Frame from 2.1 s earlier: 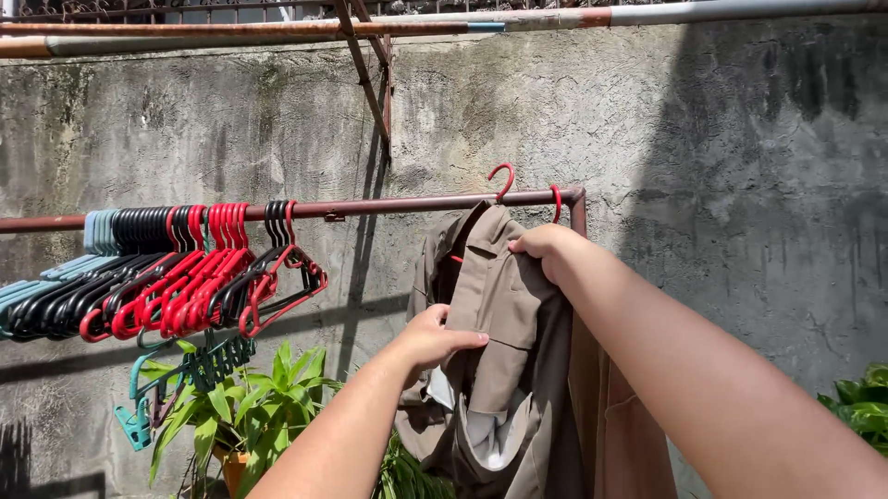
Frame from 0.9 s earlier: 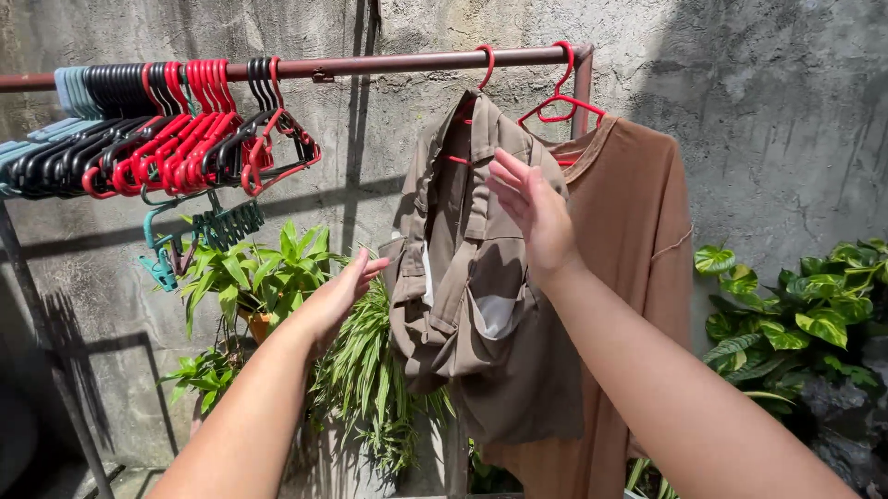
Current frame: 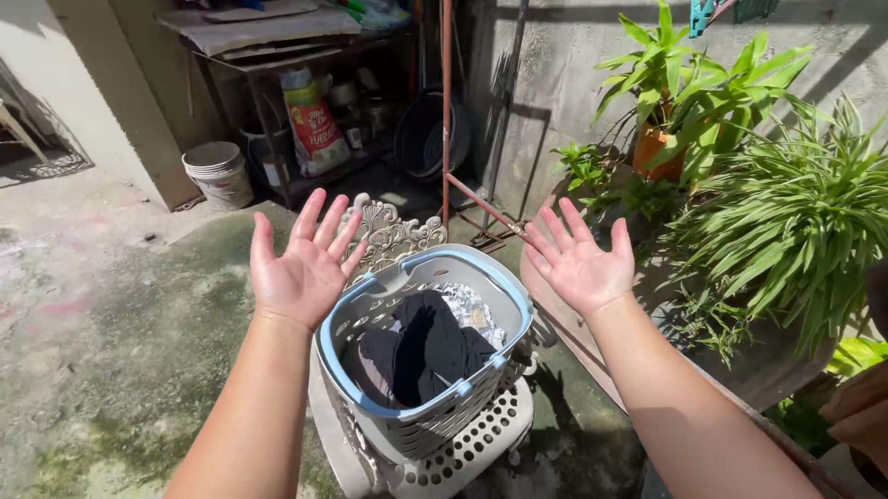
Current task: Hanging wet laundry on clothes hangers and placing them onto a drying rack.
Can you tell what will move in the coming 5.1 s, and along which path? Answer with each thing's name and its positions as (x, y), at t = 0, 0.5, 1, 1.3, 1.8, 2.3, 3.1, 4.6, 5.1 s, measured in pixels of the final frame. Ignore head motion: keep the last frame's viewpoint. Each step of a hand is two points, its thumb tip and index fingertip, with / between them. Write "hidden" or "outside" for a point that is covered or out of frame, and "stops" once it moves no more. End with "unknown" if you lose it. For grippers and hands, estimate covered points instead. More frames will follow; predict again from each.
black T-shirt: (433, 344) (428, 329) (439, 317) (470, 262) (480, 255) (419, 273) (442, 256) (475, 251) (468, 245)
left hand: (254, 212)/(322, 186) (259, 322)/(307, 301) (360, 317)/(366, 307) (413, 295)/(387, 266) (436, 230)/(420, 233) (389, 157)/(392, 168) (375, 190)/(360, 199) (390, 209)/(405, 196) (368, 148)/(377, 155)
right hand: (625, 215)/(564, 197) (442, 330)/(457, 334) (455, 316)/(466, 311) (475, 207)/(481, 195) (488, 198)/(488, 195) (456, 255)/(446, 253) (488, 113)/(481, 120) (517, 134)/(515, 122) (541, 183)/(542, 183)

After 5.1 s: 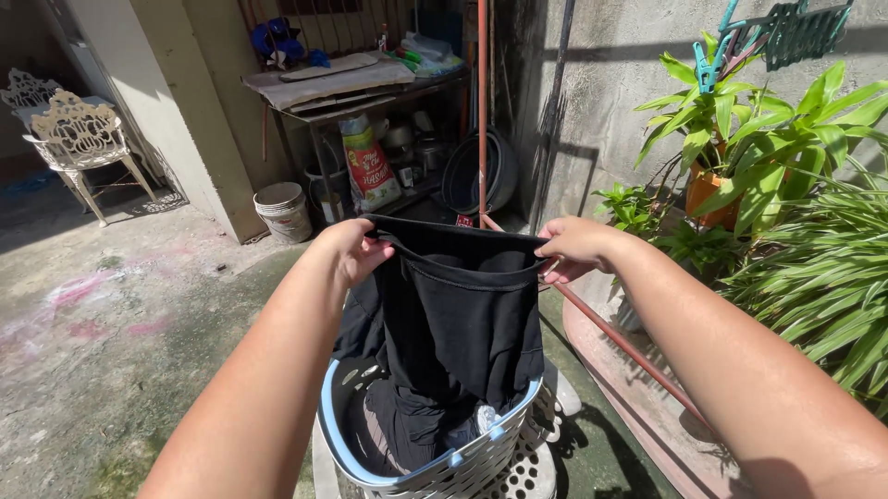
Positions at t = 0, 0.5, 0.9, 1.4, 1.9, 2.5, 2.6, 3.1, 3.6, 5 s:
black T-shirt: (451, 326) (470, 330) (480, 244) (585, 119) (638, 101) (630, 111) (627, 115) (578, 152) (489, 273) (404, 366)
red plastic hanger: hidden hidden hidden hidden hidden hidden outside outside (689, 68) (397, 229)
left hand: (372, 222)/(379, 228) (434, 219)/(447, 229) (509, 128)/(521, 134) outside outside outside outside outside (495, 102)/(507, 120) (277, 241)/(301, 244)
right hand: (542, 256)/(544, 255) (567, 236)/(564, 238) (709, 8)/(690, 21) outside outside outside outside outside (582, 180)/(575, 176) (437, 260)/(421, 255)

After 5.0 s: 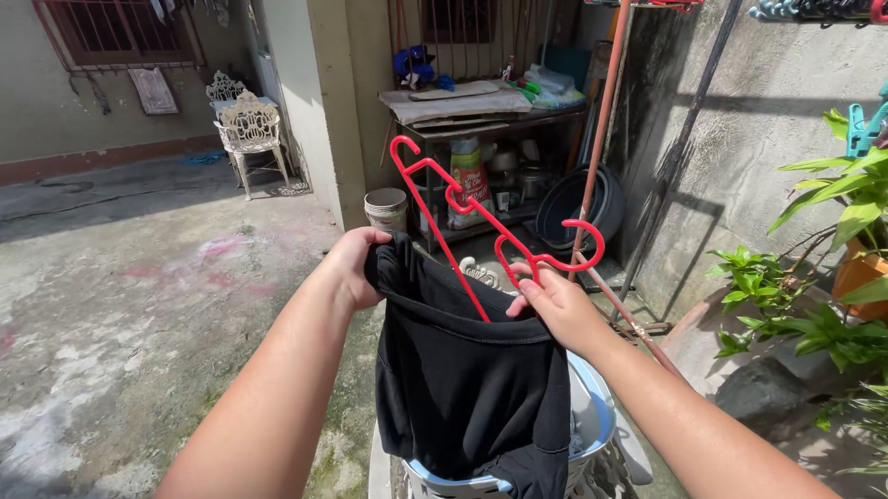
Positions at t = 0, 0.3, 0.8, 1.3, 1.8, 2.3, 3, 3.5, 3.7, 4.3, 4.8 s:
black T-shirt: (472, 374) (487, 393) (500, 397) (502, 366) (495, 369) (499, 357) (513, 353) (641, 295) (857, 273) outside hidden
red plastic hanger: (493, 243) (502, 302) (512, 286) (509, 260) (494, 251) (488, 230) (536, 227) (742, 105) outside hidden hidden
left hand: (385, 231)/(404, 238) (382, 258)/(394, 263) (486, 269)/(487, 279) (452, 264)/(418, 272) (432, 247)/(397, 256) (425, 228)/(395, 245) (413, 233)/(406, 230) (515, 140)/(520, 100) (681, 45)/(679, 24) outside outside
right hand: (525, 281)/(510, 273) (547, 331)/(558, 336) (525, 296)/(531, 297) (592, 232)/(576, 222) (599, 279)/(600, 287) (595, 270)/(591, 258) (631, 272)/(627, 274) outside outside unknown

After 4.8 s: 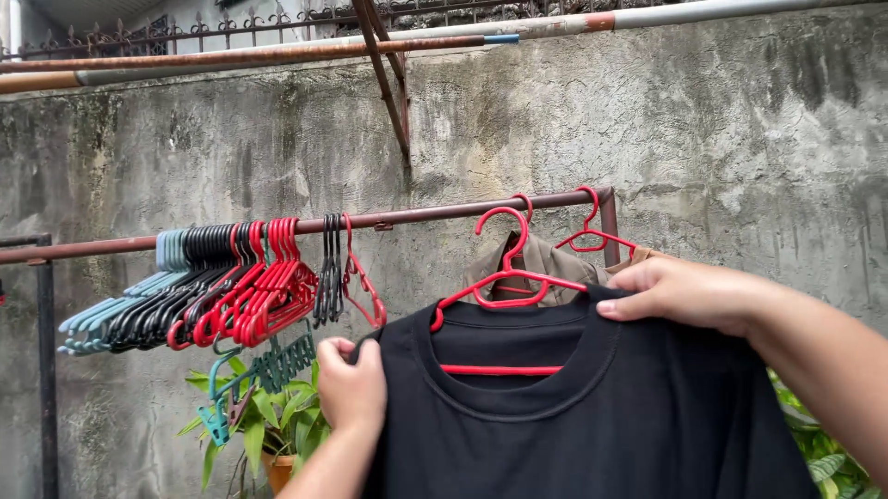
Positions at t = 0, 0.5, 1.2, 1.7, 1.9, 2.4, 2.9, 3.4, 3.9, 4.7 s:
black T-shirt: (569, 416) (558, 374) (519, 395) (519, 429) (529, 332) stops
red plastic hanger: (509, 298) (494, 232) (488, 249) (490, 253) (511, 251) stops
bunch of red hangers: (271, 294) (271, 294) (271, 294) (271, 294) (271, 294) (271, 294) (295, 284) (298, 287) (319, 287) (318, 277)
left hand: (368, 343)/(348, 350) (437, 290)/(416, 271) (431, 288)/(421, 264) (423, 328)/(417, 309) (420, 332)/(415, 312) (314, 348)/(313, 328) (270, 330)/(259, 306) (248, 308)/(247, 303) (289, 339)/(260, 331) (275, 306)/(254, 307)
right hand: (595, 306)/(592, 321) (555, 231)/(566, 215) (520, 272)/(536, 264) (522, 285)/(529, 255) (519, 297)/(524, 253) (398, 316)/(385, 316) (283, 255)/(279, 256) (305, 261)/(323, 291) (309, 262)/(318, 276) (322, 255)/(328, 269)

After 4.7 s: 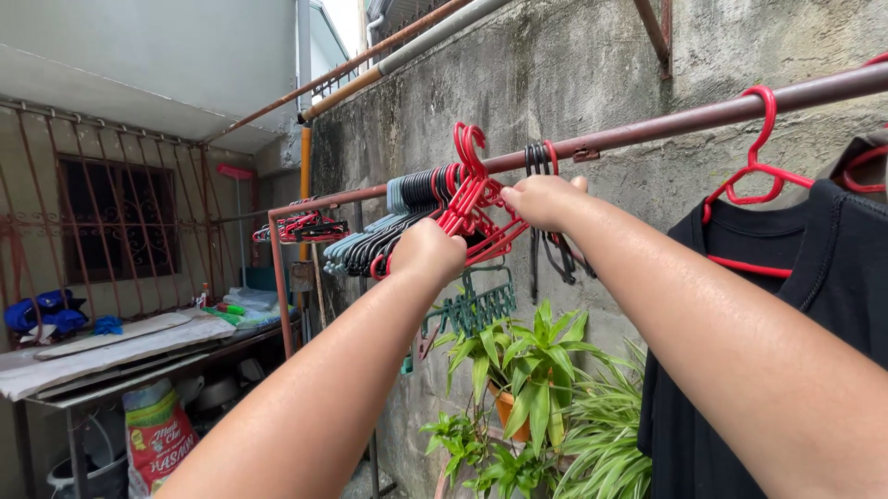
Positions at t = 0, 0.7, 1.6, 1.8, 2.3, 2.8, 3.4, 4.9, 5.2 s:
bunch of red hangers: (475, 215) outside outside outside outside outside stops
left hand: (454, 243)/(439, 242) outside outside outside outside outside outside outside outside
right hand: (506, 194)/(516, 210) (344, 465)/(348, 486) outside outside outside outside outside outside outside

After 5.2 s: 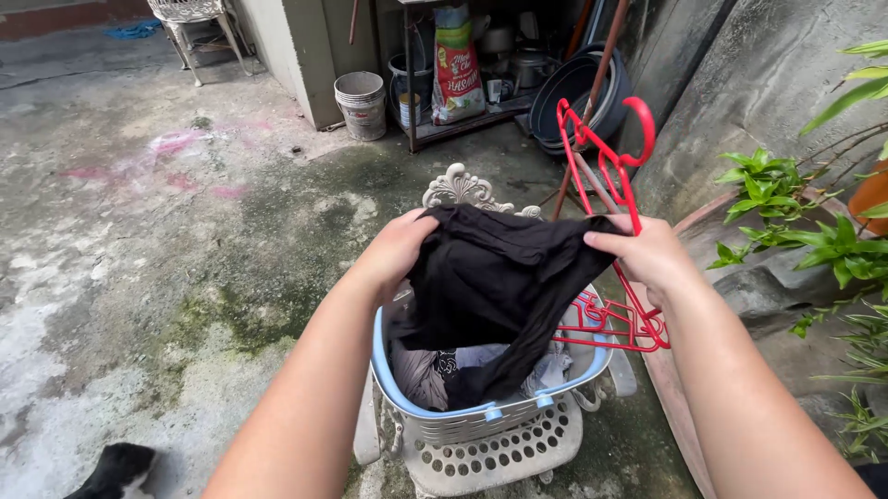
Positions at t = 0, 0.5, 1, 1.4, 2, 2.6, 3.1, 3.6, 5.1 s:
red plastic hanger: (608, 194) (571, 134) (692, 178) (691, 281) (655, 309) (517, 210) (507, 269) (540, 258) (546, 237)
small black top: (493, 277) (504, 302) (524, 292) (512, 320) (498, 333) (495, 308) (484, 317) (539, 332) (530, 330)
left hand: (437, 223)/(450, 220) (483, 291)/(470, 262) (432, 280)/(427, 272) (407, 258)/(398, 229) (445, 224)/(454, 229) (465, 180)/(486, 191) (380, 161)/(419, 186) (431, 222)/(429, 228) (476, 234)/(445, 231)
right hand: (590, 234)/(603, 239) (533, 226)/(533, 217) (645, 218)/(647, 222) (654, 305)/(661, 306) (628, 326)/(631, 325) (527, 310)/(509, 319) (550, 313)/(561, 339) (600, 276)/(604, 278) (623, 248)/(650, 245)

